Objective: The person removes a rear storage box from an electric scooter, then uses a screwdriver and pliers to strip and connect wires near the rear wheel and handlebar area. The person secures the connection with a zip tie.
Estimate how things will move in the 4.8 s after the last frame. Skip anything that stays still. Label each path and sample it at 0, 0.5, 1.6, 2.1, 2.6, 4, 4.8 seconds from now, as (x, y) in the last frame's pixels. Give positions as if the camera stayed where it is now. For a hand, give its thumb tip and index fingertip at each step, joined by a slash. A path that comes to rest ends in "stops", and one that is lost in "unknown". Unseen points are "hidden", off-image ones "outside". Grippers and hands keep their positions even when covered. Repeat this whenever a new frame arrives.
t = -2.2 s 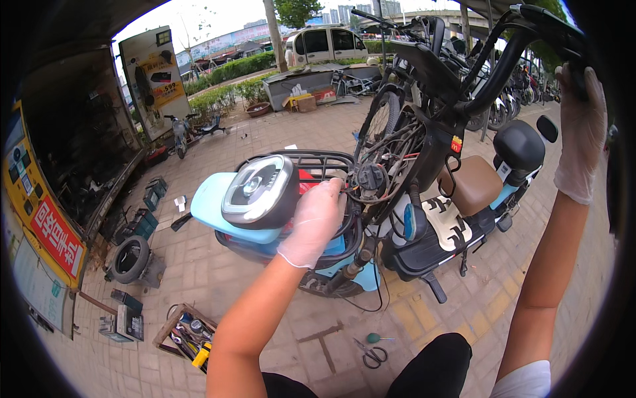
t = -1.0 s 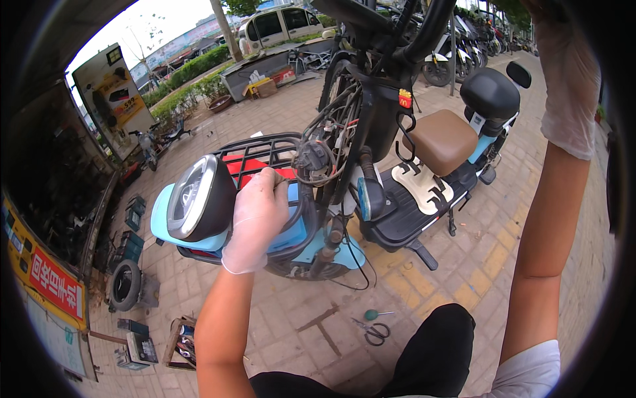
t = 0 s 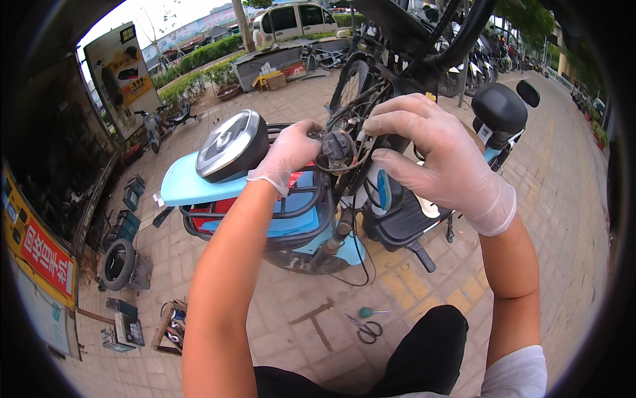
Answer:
wiring bundle with round black connector: (337, 149) (322, 151) (331, 156) (335, 144) (337, 144) (338, 157) (341, 152)
left hand: (312, 141)/(313, 128) (306, 148)/(305, 134) (321, 169)/(318, 159) (330, 142)/(323, 138) (337, 148)/(331, 140) (331, 160)/(341, 145) (331, 171)/(330, 163)
right hand: (389, 158)/(378, 132) (339, 149)/(333, 136) (343, 148)/(339, 138) (339, 137)/(333, 122) (338, 134)/(337, 131) (348, 144)/(335, 141) (336, 127)/(332, 119)

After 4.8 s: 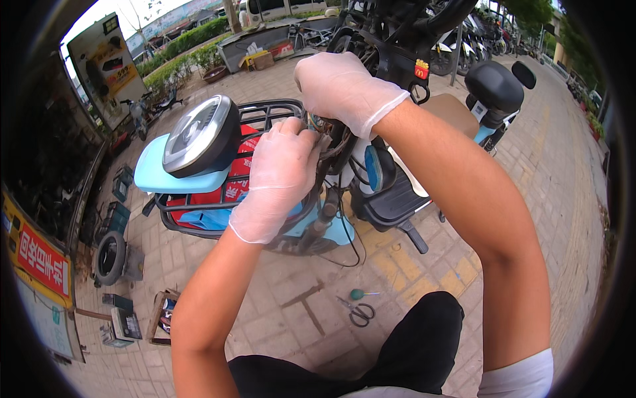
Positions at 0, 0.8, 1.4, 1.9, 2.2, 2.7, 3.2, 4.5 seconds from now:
wiring bundle with round black connector: (323, 127) (320, 117) (313, 120) (317, 126) (323, 126) (325, 127) (325, 118) (316, 122)
thin black cable: (351, 242) (351, 242) (356, 220) (407, 250) (467, 238) (496, 211) (323, 259) (323, 228)
left hand: (312, 149)/(311, 139) (302, 130)/(305, 134) (304, 136)/(304, 138) (297, 143)/(308, 142) (303, 146)/(311, 145) (303, 142)/(314, 144) (308, 141)/(311, 134) (306, 155)/(306, 157)
right hand: (316, 101)/(312, 92) (343, 242)/(348, 218) (348, 228)/(346, 214) (418, 278)/(407, 264) (509, 263)/(498, 258) (580, 236)/(577, 195) (329, 202)/(317, 205) (312, 164)/(309, 172)

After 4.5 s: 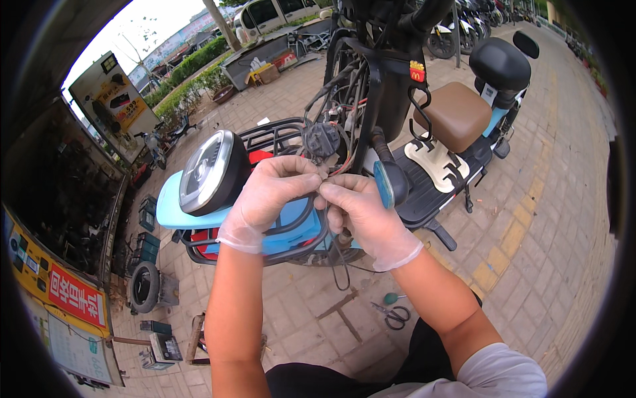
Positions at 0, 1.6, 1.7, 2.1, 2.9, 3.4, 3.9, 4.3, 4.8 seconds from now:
left hand: (316, 178)/(317, 179) (309, 168)/(303, 167) (310, 170)/(303, 168) (308, 165)/(304, 172) (324, 164)/(318, 175) (321, 170)/(317, 181) unknown
right hand: (323, 185)/(322, 193) (333, 203)/(325, 201) (333, 203)/(325, 200) (333, 205)/(326, 201) (331, 198)/(325, 204) (332, 194)/(330, 201) stops

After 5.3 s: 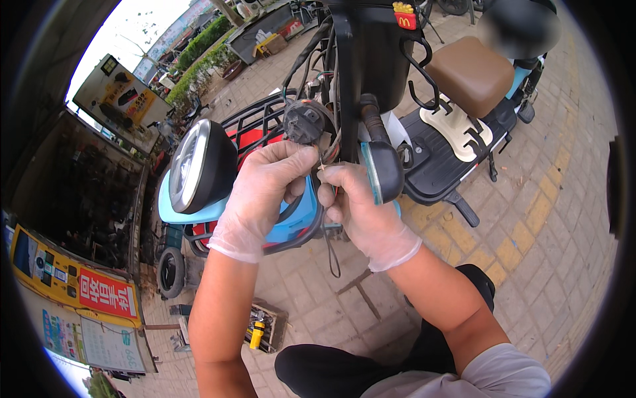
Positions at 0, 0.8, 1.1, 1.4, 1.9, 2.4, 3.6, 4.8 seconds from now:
thin black cable: (329, 247) (329, 247) (330, 246) (329, 247) (329, 248) (328, 248) (335, 240) (357, 251)
left hand: (310, 148)/(309, 160) (311, 149)/(309, 160) (311, 149)/(309, 160) (313, 149)/(309, 160) (314, 151)/(310, 161) (313, 149)/(312, 162) (316, 154)/(314, 159) (327, 169)/(320, 159)
right hand: (326, 169)/(324, 183) (323, 167)/(319, 177) (325, 166)/(320, 177) (325, 166)/(321, 175) (326, 165)/(323, 176) (325, 167)/(320, 173) (325, 186)/(327, 169) (338, 168)/(333, 156)

